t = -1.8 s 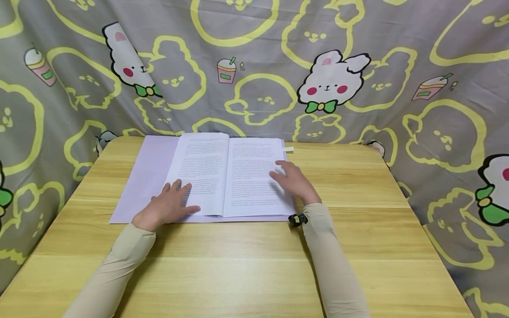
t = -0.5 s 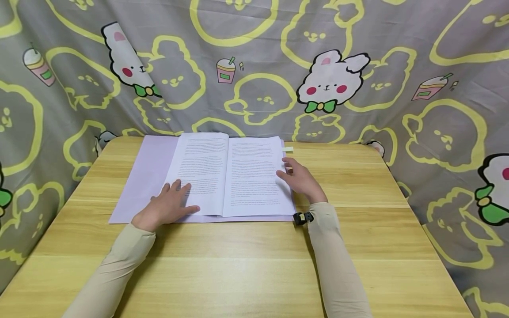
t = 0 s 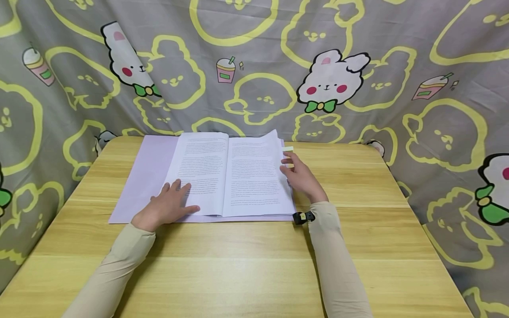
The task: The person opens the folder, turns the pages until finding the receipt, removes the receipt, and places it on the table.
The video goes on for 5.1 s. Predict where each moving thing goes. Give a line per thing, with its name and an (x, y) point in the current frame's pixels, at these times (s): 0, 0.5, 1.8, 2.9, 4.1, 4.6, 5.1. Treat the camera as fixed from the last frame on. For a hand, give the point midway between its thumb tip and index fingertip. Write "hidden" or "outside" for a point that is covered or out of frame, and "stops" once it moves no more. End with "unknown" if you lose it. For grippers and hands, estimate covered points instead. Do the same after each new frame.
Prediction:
white page with small print: (254, 175) (256, 173) (254, 174) (251, 172) (240, 175) (236, 175) (230, 175)
right hand: (283, 159) (283, 156) (263, 161) (252, 170) (243, 177) (240, 179) (238, 180)

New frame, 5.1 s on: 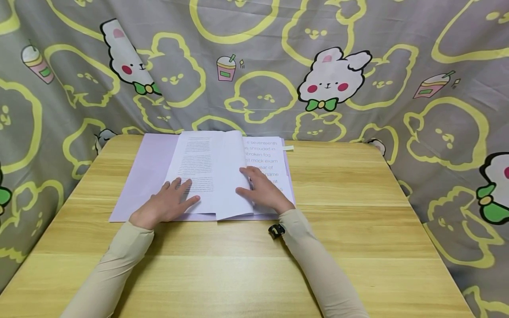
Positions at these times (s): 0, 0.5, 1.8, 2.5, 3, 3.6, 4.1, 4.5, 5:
white page with small print: (231, 174) (225, 175) (209, 175) (201, 173) stops
right hand: (238, 179) (235, 181) (225, 188) (220, 194) (219, 197) (219, 199) (222, 197) (232, 190) (245, 183)

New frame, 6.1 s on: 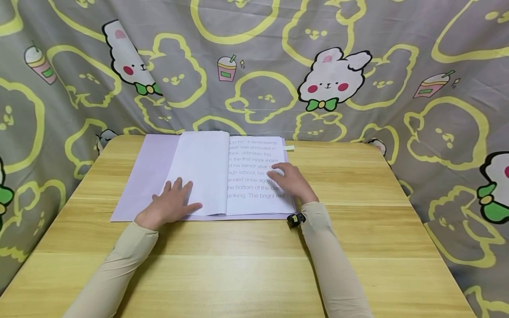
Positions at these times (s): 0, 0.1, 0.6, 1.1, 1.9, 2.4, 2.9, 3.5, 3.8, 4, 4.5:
right hand: (271, 170) (271, 170) (272, 166) (272, 165) (282, 162) (278, 168) (272, 170) (260, 171) (255, 172) (253, 173) (249, 174)

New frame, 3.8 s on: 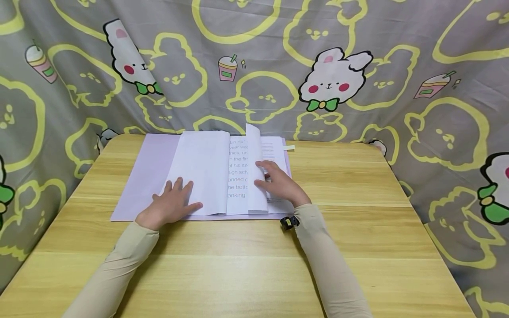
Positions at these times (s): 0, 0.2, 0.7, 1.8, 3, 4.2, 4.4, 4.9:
white page with large print: (254, 170) (251, 170) (247, 170) (241, 171) (234, 171) (227, 170) (226, 170) (222, 170)
right hand: (255, 172) (253, 172) (249, 174) (245, 177) (240, 179) (231, 189) stops

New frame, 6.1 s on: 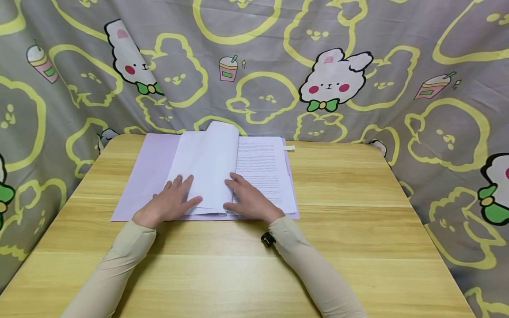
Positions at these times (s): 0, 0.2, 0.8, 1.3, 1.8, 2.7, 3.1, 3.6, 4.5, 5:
white page with large print: (214, 167) (213, 167) (211, 167) (210, 166) (209, 166) (209, 167) (203, 170) stops

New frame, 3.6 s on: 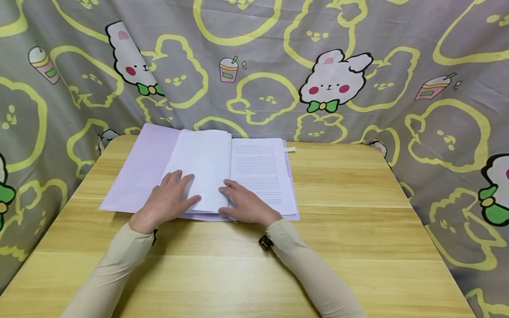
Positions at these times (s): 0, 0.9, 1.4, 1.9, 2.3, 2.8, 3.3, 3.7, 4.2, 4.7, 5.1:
right hand: (218, 200) (217, 202) (222, 199) (251, 174) (285, 162) (290, 165) (288, 166) (287, 166) (285, 165) (283, 165) (278, 163)

